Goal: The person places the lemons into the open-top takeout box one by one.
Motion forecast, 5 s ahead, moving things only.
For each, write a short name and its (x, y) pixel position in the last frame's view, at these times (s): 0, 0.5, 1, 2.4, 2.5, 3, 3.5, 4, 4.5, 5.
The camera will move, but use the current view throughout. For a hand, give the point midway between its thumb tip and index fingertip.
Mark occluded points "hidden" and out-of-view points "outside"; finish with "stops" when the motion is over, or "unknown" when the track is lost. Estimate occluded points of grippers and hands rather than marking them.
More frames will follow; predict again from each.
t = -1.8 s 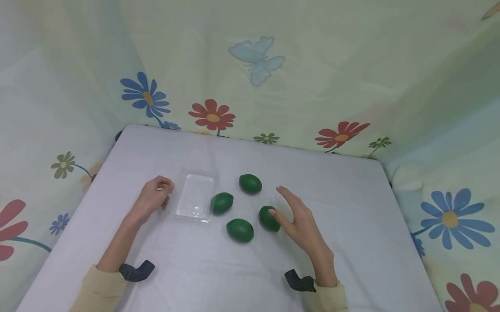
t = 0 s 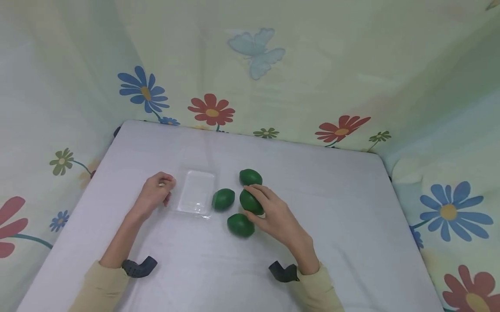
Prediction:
green lemon: (252, 202) (218, 198) (189, 197) (186, 200) (186, 201) (189, 201) stops
right hand: (255, 202) (222, 197) (194, 196) (191, 196) (192, 196) (196, 196) (209, 201) (238, 198) (254, 204) (248, 224)

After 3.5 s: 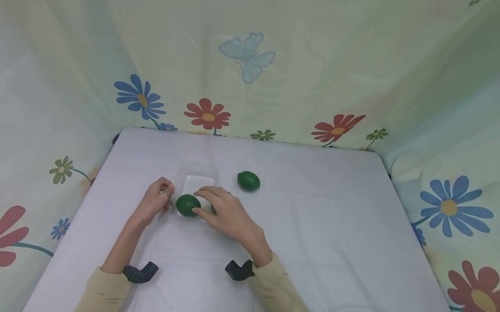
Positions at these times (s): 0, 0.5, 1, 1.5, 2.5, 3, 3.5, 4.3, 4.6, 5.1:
green lemon: (239, 228) (239, 228) (239, 228) (238, 227) (237, 226) (223, 206) (205, 188) (191, 184) stops
right hand: (205, 204) (235, 200) (251, 206) (245, 226) (242, 226) (230, 208) (211, 188) (197, 183) stops

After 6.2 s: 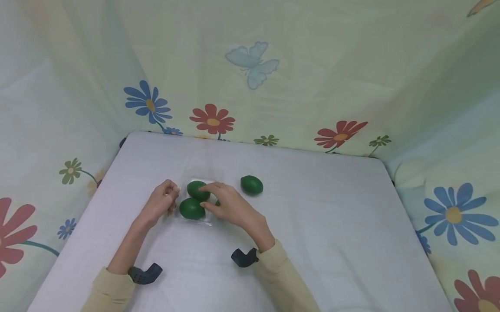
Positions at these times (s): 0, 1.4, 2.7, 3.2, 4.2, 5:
green lemon: (252, 185) (249, 186) (244, 180) (222, 177) (210, 176) (211, 176)
right hand: (212, 199) (256, 182) (252, 179) (229, 176) (217, 175) (235, 188)

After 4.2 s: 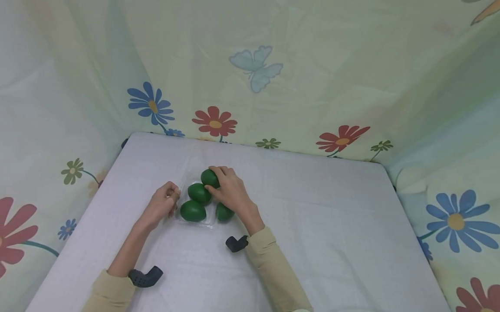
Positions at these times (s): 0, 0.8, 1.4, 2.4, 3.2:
right hand: (219, 177) (237, 190) (237, 212) (234, 210) (239, 208)

